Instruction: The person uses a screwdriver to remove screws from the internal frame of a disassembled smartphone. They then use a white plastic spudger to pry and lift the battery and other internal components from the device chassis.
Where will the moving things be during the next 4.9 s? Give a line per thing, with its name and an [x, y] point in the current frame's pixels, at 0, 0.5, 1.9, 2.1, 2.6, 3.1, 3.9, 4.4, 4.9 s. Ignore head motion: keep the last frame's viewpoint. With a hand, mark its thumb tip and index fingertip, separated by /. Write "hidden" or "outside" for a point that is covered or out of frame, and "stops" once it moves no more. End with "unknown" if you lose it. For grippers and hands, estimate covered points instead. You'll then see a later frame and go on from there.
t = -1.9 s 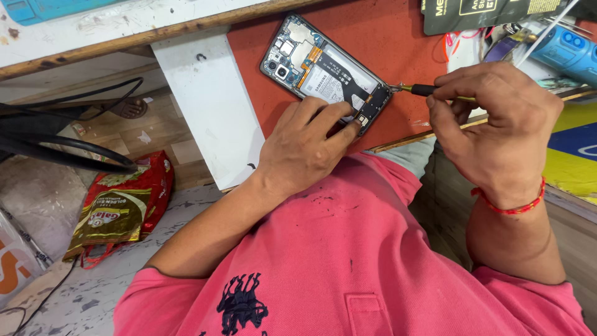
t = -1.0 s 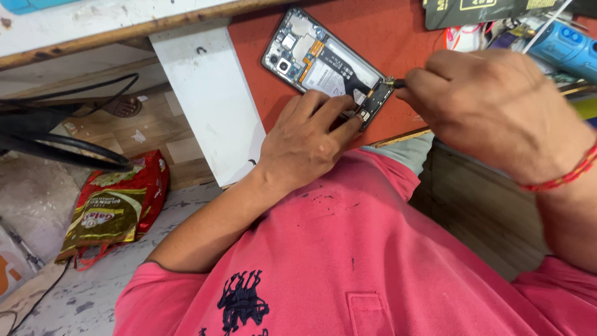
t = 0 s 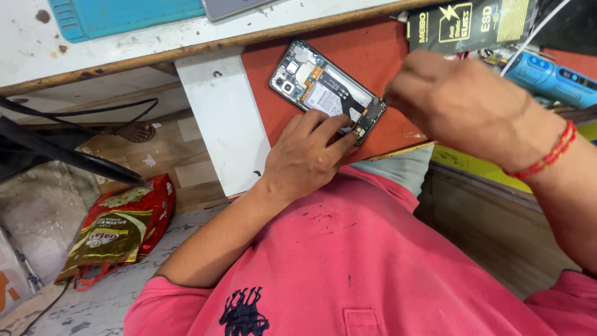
opened smartphone: [327, 91] [316, 90] [320, 85] [321, 85] [324, 87] [327, 86] [327, 85] [322, 80] [314, 82]
black and gold screwdriver: [394, 88] [396, 80] [388, 85] [385, 88] [411, 74] [390, 87] [420, 95] [428, 91] [446, 76]
left hand: [346, 147]/[353, 135] [352, 150]/[345, 137] [356, 143]/[340, 133] [360, 144]/[345, 116] [363, 145]/[349, 120] [362, 143]/[348, 122] [373, 122]/[366, 101] [370, 100]/[367, 95] [358, 100]/[356, 92]
right hand: [398, 108]/[401, 94] [391, 96]/[400, 71] [394, 88]/[401, 72] [393, 92]/[396, 75] [401, 84]/[413, 55] [398, 88]/[404, 78] [427, 100]/[429, 94] [431, 97]/[445, 96] [446, 81]/[465, 85]

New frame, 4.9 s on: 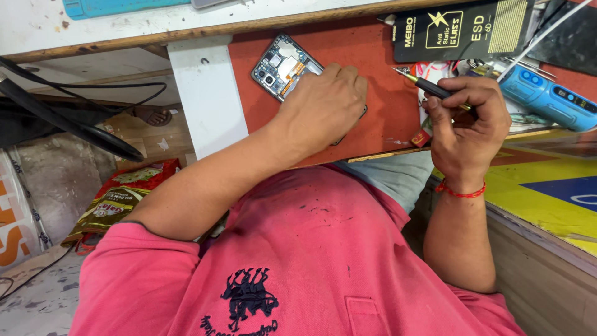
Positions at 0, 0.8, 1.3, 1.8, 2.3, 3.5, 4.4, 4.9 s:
opened smartphone: [298, 78] [320, 101] [334, 127] [305, 85] [315, 76] [306, 69] [302, 79] [302, 79]
black and gold screwdriver: [434, 90] [442, 97] [443, 116] [424, 91] [431, 43] [369, 25] [386, 47] [393, 27]
left hand: [344, 103]/[344, 94] outside [358, 177]/[364, 121] [343, 122]/[332, 68] [350, 132]/[349, 96] [340, 124]/[335, 88] [365, 47]/[383, 22] [312, 121]/[301, 122]
right hand: [433, 95]/[451, 100] [442, 105]/[455, 111] [444, 80]/[458, 79] [425, 87]/[463, 70] [423, 45]/[477, 33] [360, 40]/[381, 21] [375, 4]/[386, 22] [415, 2]/[405, 10]

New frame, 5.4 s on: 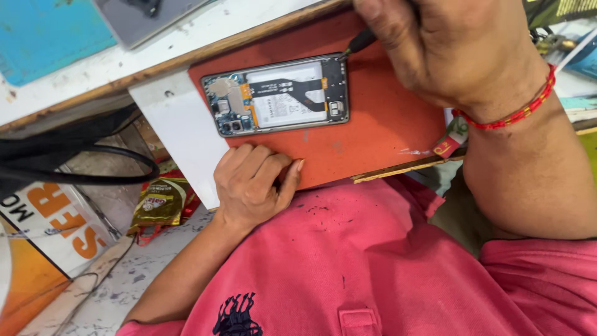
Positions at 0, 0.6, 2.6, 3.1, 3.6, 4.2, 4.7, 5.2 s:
black and gold screwdriver: [366, 37] [405, 30] hidden hidden hidden [323, 79] [352, 54] [350, 68]
left hand: [300, 159]/[286, 164] [309, 168]/[297, 173] [336, 62]/[341, 55] [344, 47]/[336, 37] [343, 46]/[319, 18] [346, 124]/[322, 81] stops
right hand: [388, 6]/[386, 3] [368, 35]/[377, 32] [235, 105]/outside unknown

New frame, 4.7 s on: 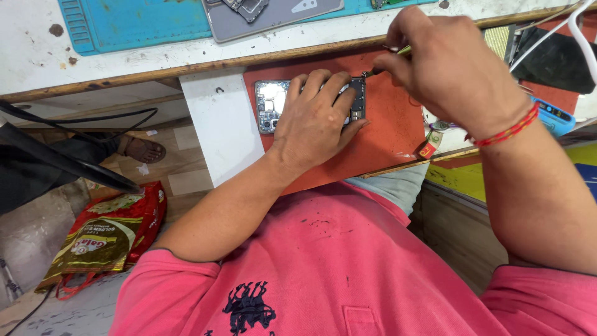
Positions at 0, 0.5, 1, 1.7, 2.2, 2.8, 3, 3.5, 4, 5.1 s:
opened smartphone: [310, 105] [308, 104] [309, 103] [313, 103] [324, 101] [316, 99] stops
black and gold screwdriver: [392, 58] [391, 65] [391, 64] [404, 106] [405, 113] [403, 108] [399, 110] [402, 94] [396, 83] [391, 85]
left hand: [363, 125]/[350, 90] [362, 123]/[350, 91] [363, 122]/[351, 90] [355, 106]/[358, 91] [293, 16]/[292, 3] [358, 146]/[358, 120] stops
right hand: [381, 71]/[393, 56] [380, 74]/[393, 59] [384, 70]/[395, 57] [404, 111]/[422, 105] [401, 116]/[421, 116] [399, 112]/[410, 109] [399, 111]/[407, 111] [392, 100]/[404, 91] [390, 93]/[406, 84] [396, 98]/[392, 85]

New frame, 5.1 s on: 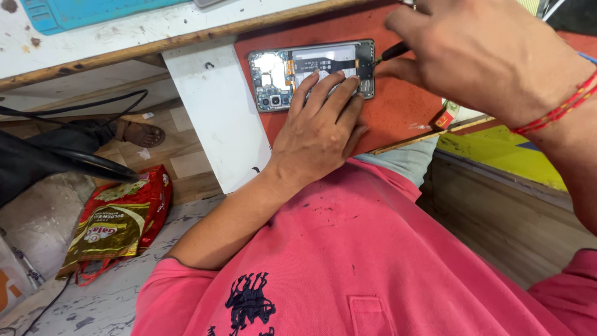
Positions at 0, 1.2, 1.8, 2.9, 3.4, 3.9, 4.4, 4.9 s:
opened smartphone: [312, 76] [311, 72] [310, 74] [314, 76] [312, 71] [324, 68] [326, 68] [315, 71]
black and gold screwdriver: [397, 49] [384, 52] [394, 47] [389, 44] [401, 35] [428, 61] [461, 59] [460, 58]
left hand: [365, 126]/[361, 93] [363, 125]/[359, 92] [363, 128]/[359, 94] [362, 127]/[359, 95] [361, 124]/[358, 91] [363, 84]/[361, 58] [362, 61]/[365, 57] [358, 61]/[356, 51]
right hand: [404, 66]/[399, 50] [394, 50]/[396, 31] [391, 55]/[403, 30] [384, 57]/[396, 34] [392, 45]/[400, 30] [431, 63]/[444, 56] [463, 61]/[475, 63] [464, 60]/[475, 61]

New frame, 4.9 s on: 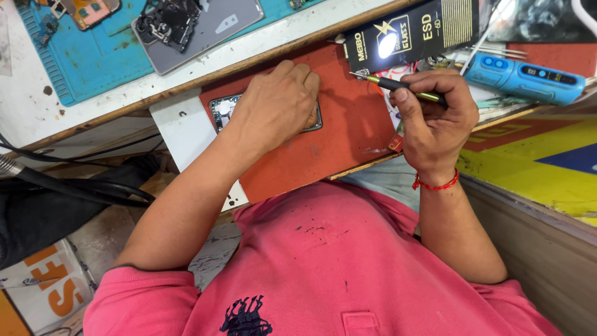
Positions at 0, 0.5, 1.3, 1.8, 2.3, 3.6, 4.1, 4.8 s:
opened smartphone: [265, 112] [261, 113] [261, 117] [254, 117] [258, 121] [271, 135] [248, 129] [237, 117]
black and gold screwdriver: [399, 88] [401, 85] [401, 90] [397, 79] [344, 88] [316, 109] [314, 90] [300, 85]
left hand: [306, 98]/[303, 90] [308, 102]/[303, 93] [221, 36]/[213, 34] [278, 127]/[261, 105] [295, 146]/[283, 126] [302, 163]/[295, 141] [284, 156]/[272, 132] [284, 183]/[272, 163]
right hand: [403, 90]/[416, 89] [404, 87]/[417, 86] [404, 88]/[418, 86] [401, 77]/[435, 62] [336, 89]/[375, 80] [315, 118]/[329, 95] [307, 104]/[331, 82] [290, 96]/[294, 52]

